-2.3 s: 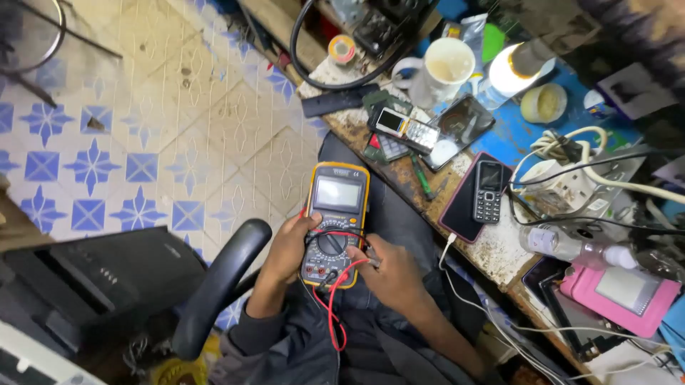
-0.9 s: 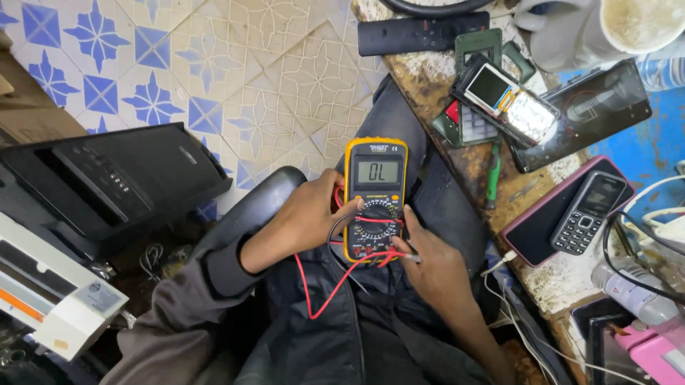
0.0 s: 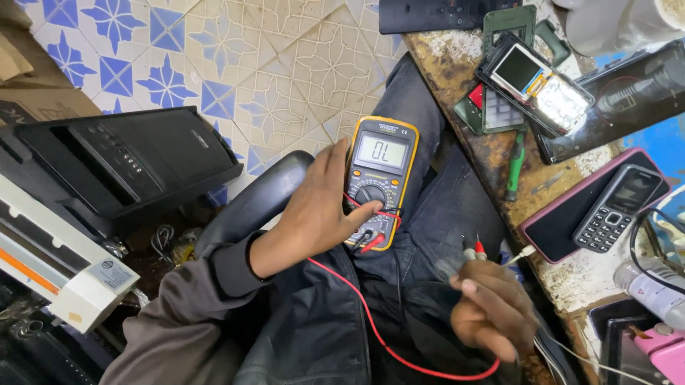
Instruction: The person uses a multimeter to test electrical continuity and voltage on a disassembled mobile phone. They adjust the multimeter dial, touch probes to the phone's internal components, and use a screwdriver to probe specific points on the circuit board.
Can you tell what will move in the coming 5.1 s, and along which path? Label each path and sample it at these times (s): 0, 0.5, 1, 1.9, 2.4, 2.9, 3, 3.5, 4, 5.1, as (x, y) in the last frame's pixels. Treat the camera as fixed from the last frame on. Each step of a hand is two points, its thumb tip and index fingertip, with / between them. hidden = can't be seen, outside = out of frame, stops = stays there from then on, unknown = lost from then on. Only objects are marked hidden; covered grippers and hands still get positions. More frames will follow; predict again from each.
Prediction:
yellow digital multimeter: (379, 184) (384, 182) (378, 179) (378, 179) (378, 179) (378, 179) (378, 179) (378, 179) (378, 179) (375, 170)
grey test probe with red tip and lead: (482, 260) (485, 243) (471, 268) (436, 244) (437, 247) (428, 220) (410, 216) (392, 210) (400, 214) (408, 224)
grey test probe with black tip and lead: (470, 260) (477, 264) (390, 229) (342, 204) (339, 202) (321, 145) (314, 148) (298, 151) (298, 152) (319, 129)
left hand: (378, 205)/(351, 139) (390, 201)/(367, 130) (419, 214)/(411, 211) (379, 199)/(396, 197) (379, 195)/(393, 194) (375, 154)/(378, 138) (374, 155)/(376, 141) (349, 154)/(356, 150) (347, 155)/(360, 150) (356, 123)/(331, 117)
right hand: (505, 358)/(471, 289) (517, 324)/(489, 249) (415, 264)/(430, 261) (475, 306)/(429, 241) (459, 285)/(424, 236) (413, 198)/(420, 177) (395, 195)/(406, 175) (381, 188)/(391, 172) (388, 193)/(402, 179) (383, 216)/(402, 196)

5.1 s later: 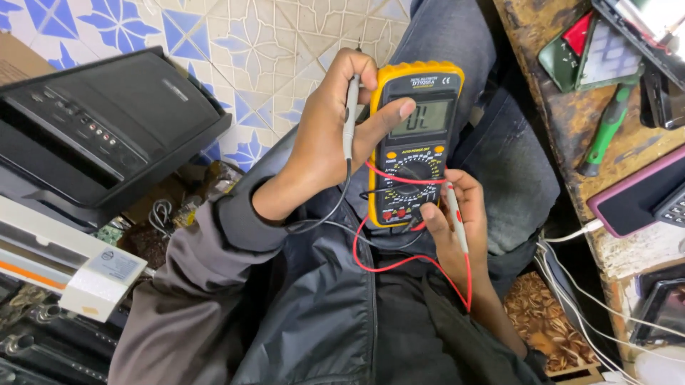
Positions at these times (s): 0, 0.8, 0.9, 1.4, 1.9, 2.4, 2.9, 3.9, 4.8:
yellow digital multimeter: (413, 148) (422, 153) (422, 154) (419, 143) (413, 134) (429, 167) stops
grey test probe with red tip and lead: (456, 214) (473, 240) (475, 241) (475, 232) (472, 206) (481, 217) (476, 231) (472, 232) (470, 252)
grey test probe with black tip and lead: (351, 112) (326, 121) (325, 120) (321, 116) (340, 104) (360, 127) (367, 155) (361, 160) (381, 127)
red test lead plug: (422, 225) (422, 225) (422, 225) (422, 225) (422, 225) (422, 225) (422, 225) (422, 225) (434, 243)
left hand: (406, 103)/(367, 93) (387, 146)/(349, 109) (388, 145)/(351, 109) (389, 129)/(346, 100) (397, 94)/(366, 85) (404, 99)/(428, 96) (432, 154)/(444, 129) (431, 171)/(430, 153) (428, 138)/(415, 97)
right hand: (426, 207)/(443, 175) (418, 231)/(466, 181) (418, 230)/(469, 181) (444, 232)/(464, 173) (436, 212)/(459, 168) (464, 221)/(462, 171) (464, 228)/(480, 191) (459, 225)/(467, 190) (439, 248)/(441, 237)

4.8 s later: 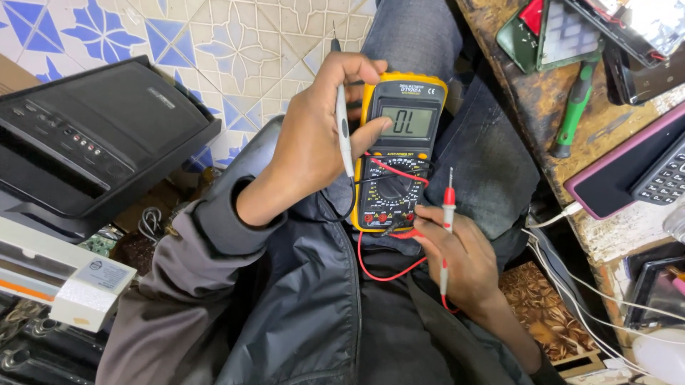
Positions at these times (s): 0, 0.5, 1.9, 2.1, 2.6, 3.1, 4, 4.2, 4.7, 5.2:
grey test probe with red tip and lead: (446, 240) (463, 268) (483, 275) (477, 272) (473, 264) (474, 264) (482, 270) (489, 280) (484, 311) (413, 268)
grey test probe with black tip and lead: (341, 115) (333, 123) (473, 265) (469, 260) (465, 254) (465, 253) (470, 254) (476, 276) (445, 289) (405, 272)
left hand: (390, 124)/(371, 83) (370, 95)/(366, 64) (417, 185)/(387, 86) (416, 185)/(389, 87) (417, 186)/(390, 88) (416, 186)/(389, 87) (416, 184)/(388, 90) (418, 183)/(405, 100) (421, 184)/(415, 107) (422, 178)/(413, 109)
right hand: (416, 237)/(418, 227) (460, 291)/(447, 225) (462, 262)/(458, 249) (456, 256)/(451, 243) (447, 246)/(440, 239) (447, 247)/(443, 238) (463, 260)/(455, 246) (456, 283)/(458, 254) (491, 290)/(431, 254) (427, 244)/(442, 232)

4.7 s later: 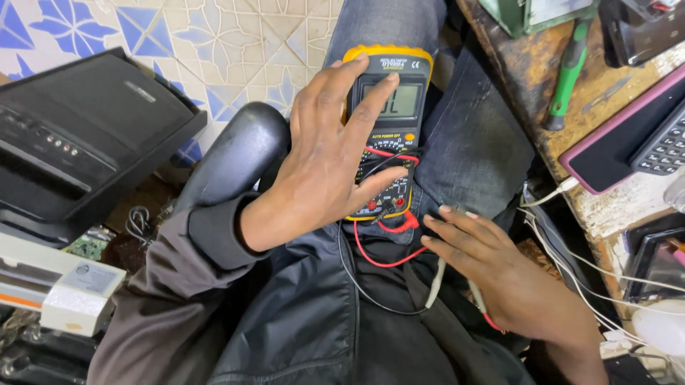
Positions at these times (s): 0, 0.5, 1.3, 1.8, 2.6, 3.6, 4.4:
grey test probe with red tip and lead: (477, 297) (397, 249) stops
grey test probe with black tip and lead: (438, 276) (407, 239) stops
red test lead plug: (405, 225) (403, 226) (419, 229) (420, 237) (392, 251) (414, 233) (384, 197)
green-handled screwdriver: (568, 71) (568, 71) (568, 71) (568, 71) (568, 71) (568, 71) (507, 203)
left hand: (406, 167)/(392, 84) (406, 161)/(390, 86) (417, 226)/(426, 214) (417, 234)/(419, 231) (387, 244)/(379, 244) (429, 246)/(427, 253) (392, 214)/(412, 202)
right hand: (486, 275)/(421, 240) (417, 230)/(432, 216) (419, 237)/(423, 223) (411, 239)/(423, 230) (380, 258)/(391, 249) (557, 134)/(605, 104) (531, 238)/(510, 227)

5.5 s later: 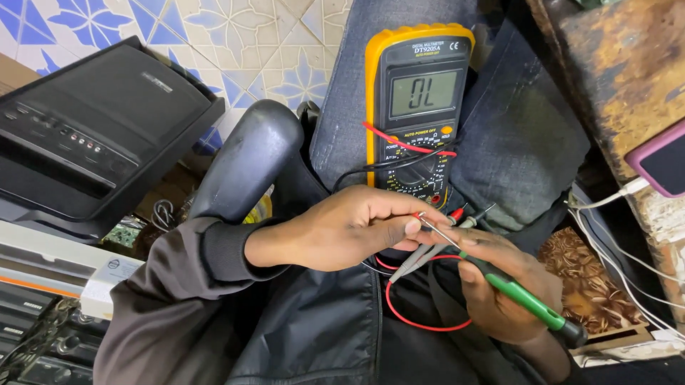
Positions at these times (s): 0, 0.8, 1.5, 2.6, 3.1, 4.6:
green-handled screwdriver: (507, 287) (497, 305) (498, 300) (507, 276) (509, 287) (499, 284)
right hand: (468, 267)/(464, 243) (460, 275)/(460, 253) (455, 269)/(454, 251) (465, 256)/(469, 237) (468, 268)/(471, 244) (455, 256)/(456, 237)

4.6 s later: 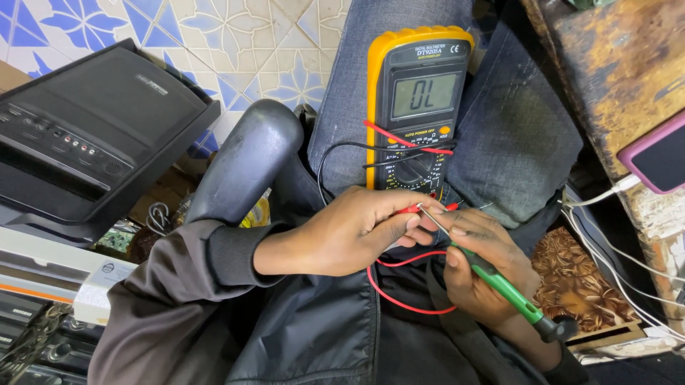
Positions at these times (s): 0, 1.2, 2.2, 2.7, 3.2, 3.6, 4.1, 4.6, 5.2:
green-handled screwdriver: (495, 278) (523, 255) (494, 260) (487, 248) (491, 238) (490, 250) (481, 275) (480, 252) (477, 254)
right hand: (452, 252)/(453, 233) (479, 247)/(454, 217) (457, 239)/(455, 225) (448, 231)/(447, 232) (450, 229)/(451, 219) (443, 235)/(449, 226) (441, 235)/(438, 228) (445, 233)/(442, 224) (444, 233)/(443, 223)

